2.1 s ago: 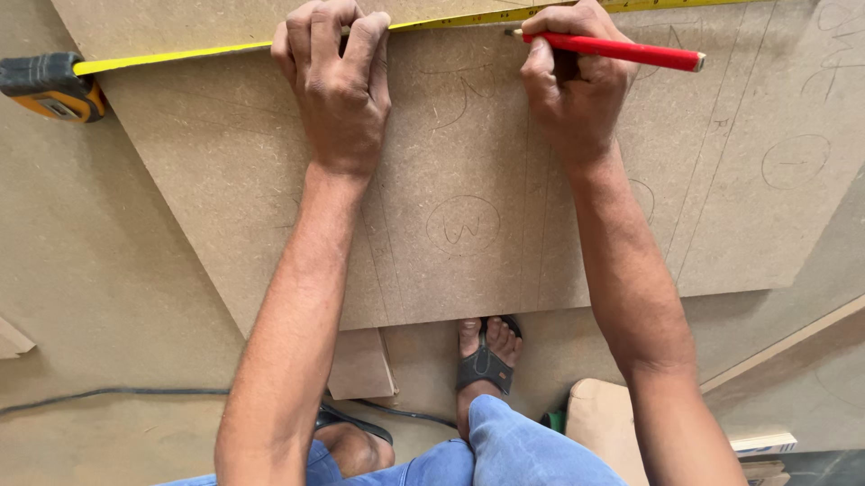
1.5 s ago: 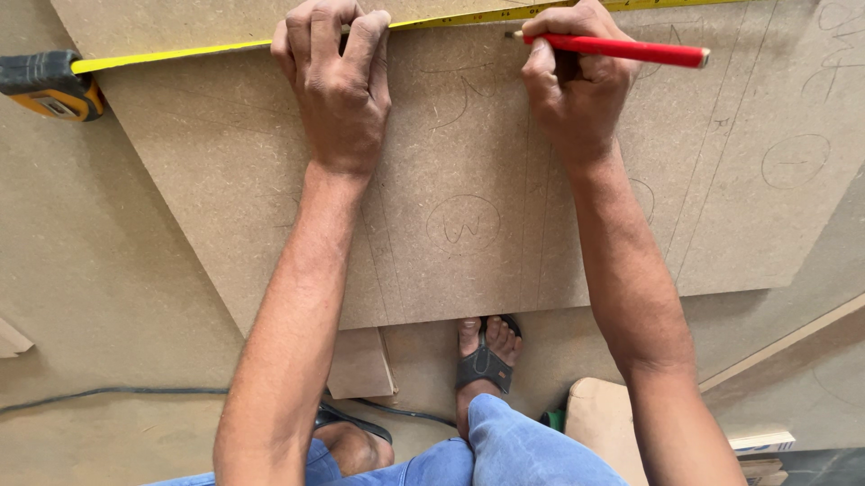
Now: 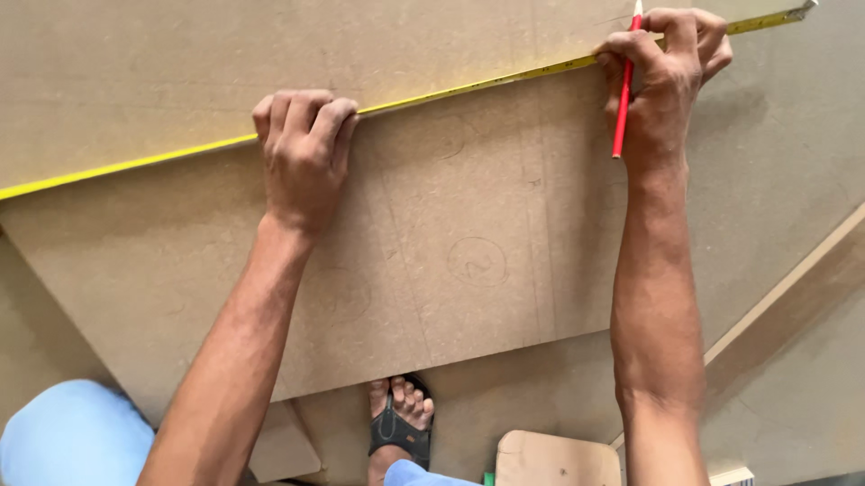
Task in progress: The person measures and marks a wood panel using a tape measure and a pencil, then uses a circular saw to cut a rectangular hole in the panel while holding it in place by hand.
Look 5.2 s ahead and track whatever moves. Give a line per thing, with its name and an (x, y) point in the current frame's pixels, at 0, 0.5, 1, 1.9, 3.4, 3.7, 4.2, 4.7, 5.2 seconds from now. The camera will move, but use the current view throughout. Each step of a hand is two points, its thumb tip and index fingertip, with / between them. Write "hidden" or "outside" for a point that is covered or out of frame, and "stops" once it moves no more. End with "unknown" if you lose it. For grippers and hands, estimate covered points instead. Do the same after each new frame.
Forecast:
yellow tape measure: (385, 107) (387, 78) outside (294, 91) (298, 97) (294, 96) (296, 94) (282, 94) (282, 100)
red pencil: (626, 84) (587, 62) (561, 22) (555, 50) (554, 54) (552, 56) (551, 53) (586, 54) (577, 42)
left hand: (356, 114)/(349, 108) (351, 84)/(346, 80) outside (396, 49)/(404, 30) (394, 55)/(409, 39) (395, 52)/(408, 38) (391, 48)/(406, 36) (395, 57)/(404, 35) (397, 55)/(406, 38)
right hand: (606, 65)/(602, 55) (567, 42)/(568, 34) outside (533, 6)/(538, 7) (541, 12)/(544, 14) (544, 12)/(544, 7) (540, 5)/(541, 3) (524, 50)/(521, 41) (521, 38)/(511, 30)

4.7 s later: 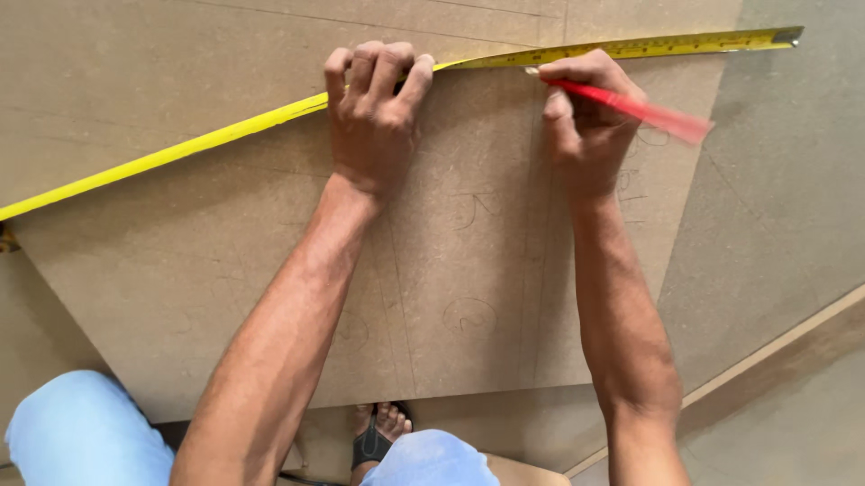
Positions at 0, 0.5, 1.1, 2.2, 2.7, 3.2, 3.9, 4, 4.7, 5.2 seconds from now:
yellow tape measure: (284, 115) (283, 120) (284, 117) (285, 116) (280, 112) (8, 239) outside outside outside outside
red pencil: (619, 103) (613, 88) (615, 84) (619, 86) (642, 79) (549, 318) outside outside (43, 430) outside
left hand: (410, 81)/(423, 59) (413, 78)/(424, 62) (411, 74)/(422, 60) (413, 71)/(426, 59) (406, 67)/(425, 54) outside outside outside (35, 417)/outside (13, 366)/(36, 365)
right hand: (552, 89)/(550, 80) (549, 74)/(540, 66) (548, 73)/(540, 65) (551, 78)/(541, 73) (569, 80)/(554, 79) (592, 159)/(583, 160) (467, 474)/(455, 465) outside (108, 430)/(121, 415) outside

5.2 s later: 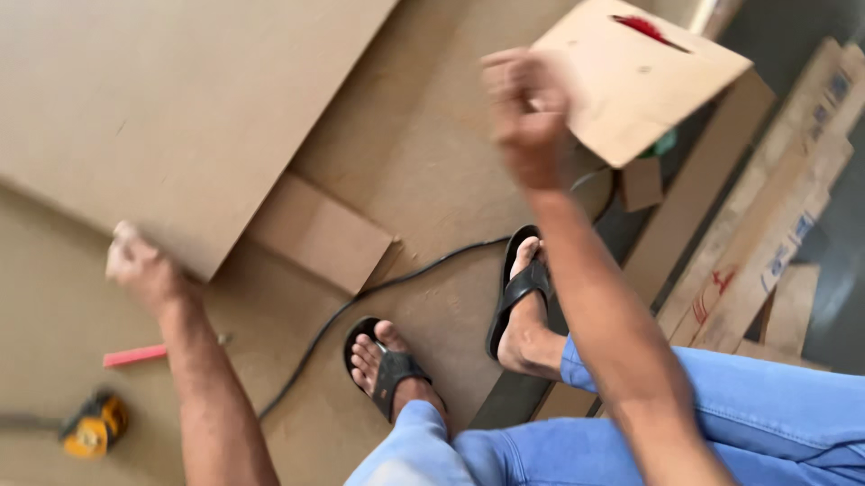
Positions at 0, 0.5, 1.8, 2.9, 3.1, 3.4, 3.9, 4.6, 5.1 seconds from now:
green circular saw with wooden base plate: (642, 84) (676, 120) (624, 89) stops
long brown wooden strip: hidden hidden hidden (257, 179) (278, 191) (302, 203) (318, 221) (302, 208) (274, 193)
black power cord: (365, 293) (365, 293) (365, 293) (365, 293) (365, 293) (453, 331) (352, 364) (419, 282) (386, 297)
left hand: (127, 227)/(149, 234) (176, 207)/(204, 233) (152, 171)/(182, 200) (218, 182)/(185, 151) (234, 167)/(191, 136) (232, 136)/(170, 108) (256, 131)/(180, 119) (332, 215)/(259, 202) (168, 98)/(105, 55)
right hand: (515, 84)/(511, 78) (736, 134)/(723, 128) (655, 151)/(652, 174) (366, 216)/(380, 206) (439, 294)/(435, 269) (462, 350)/(452, 341) (409, 397)/(392, 391) (385, 261)/(388, 247) (320, 196)/(322, 184)

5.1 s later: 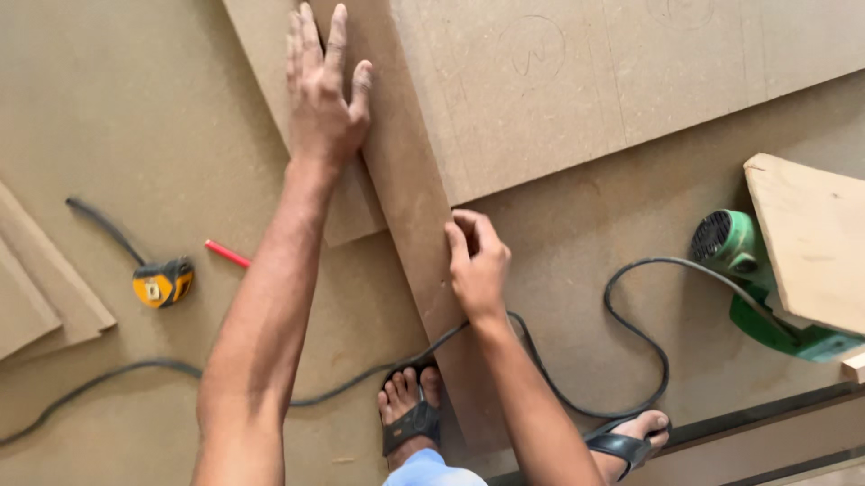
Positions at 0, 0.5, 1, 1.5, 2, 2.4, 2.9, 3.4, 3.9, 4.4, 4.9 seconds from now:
long brown wooden strip: (412, 203) (420, 176) (422, 183) stops
left hand: (365, 75)/(338, 16) (369, 98)/(339, 38) (369, 98)/(348, 43) (367, 98)/(346, 43) (365, 98)/(344, 44) (367, 99)/(344, 48) (367, 98)/(343, 49) (367, 98)/(343, 49) (367, 97)/(342, 49) (366, 96)/(341, 48) (376, 94)/(343, 46)
right hand: (452, 226)/(458, 214) (460, 221)/(465, 203) (454, 221)/(461, 195) stops

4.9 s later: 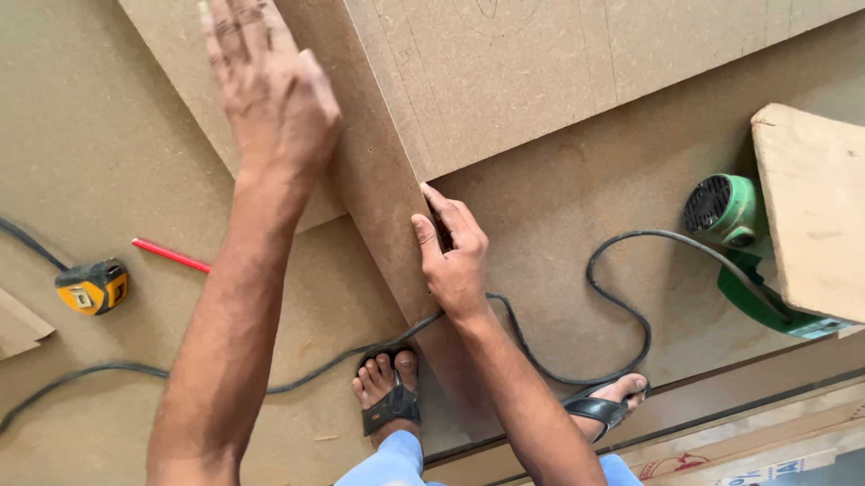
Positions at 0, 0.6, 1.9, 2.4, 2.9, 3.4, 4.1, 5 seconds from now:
green circular saw with wooden base plate: (784, 224) (784, 224) (859, 188) (725, 124) (493, 112) (488, 113) (484, 139) (479, 123)
long brown wooden strip: (378, 185) (363, 173) (323, 75) stops
left hand: (310, 50)/outside (332, 24)/outside (317, 29)/outside (316, 78)/outside (321, 73)/outside (317, 76)/outside (324, 71)/outside (324, 73)/outside
right hand: (413, 216)/(422, 183) (431, 207)/(428, 187) outside (788, 161)/(776, 150) (481, 194)/(506, 189) (469, 198)/(498, 198) (462, 209)/(489, 213) (463, 193)/(486, 190)

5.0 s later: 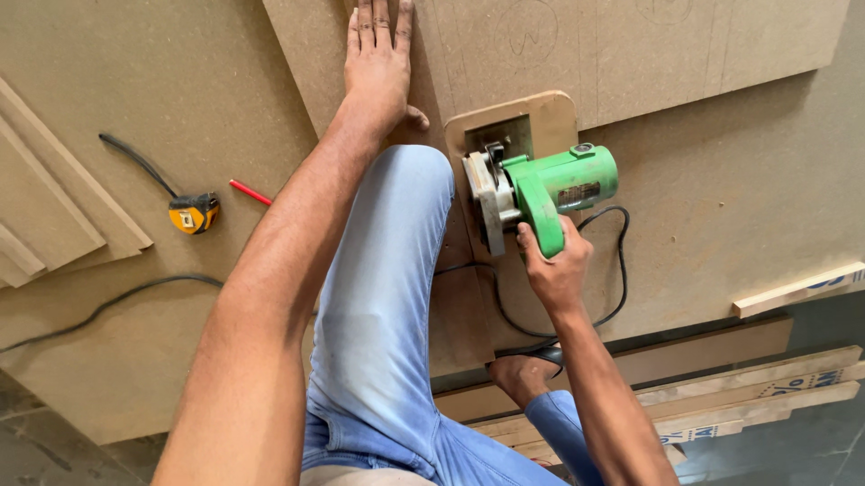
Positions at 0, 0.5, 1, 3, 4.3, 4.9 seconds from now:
green circular saw with wooden base plate: (530, 185) (552, 191) (533, 189) (664, 245) (644, 246) (539, 192)
right hand: (522, 225)/(533, 223) (541, 232)/(552, 232) (526, 225)/(538, 223) (692, 183)/(689, 194) (650, 245)/(648, 246) (536, 228)/(544, 224)

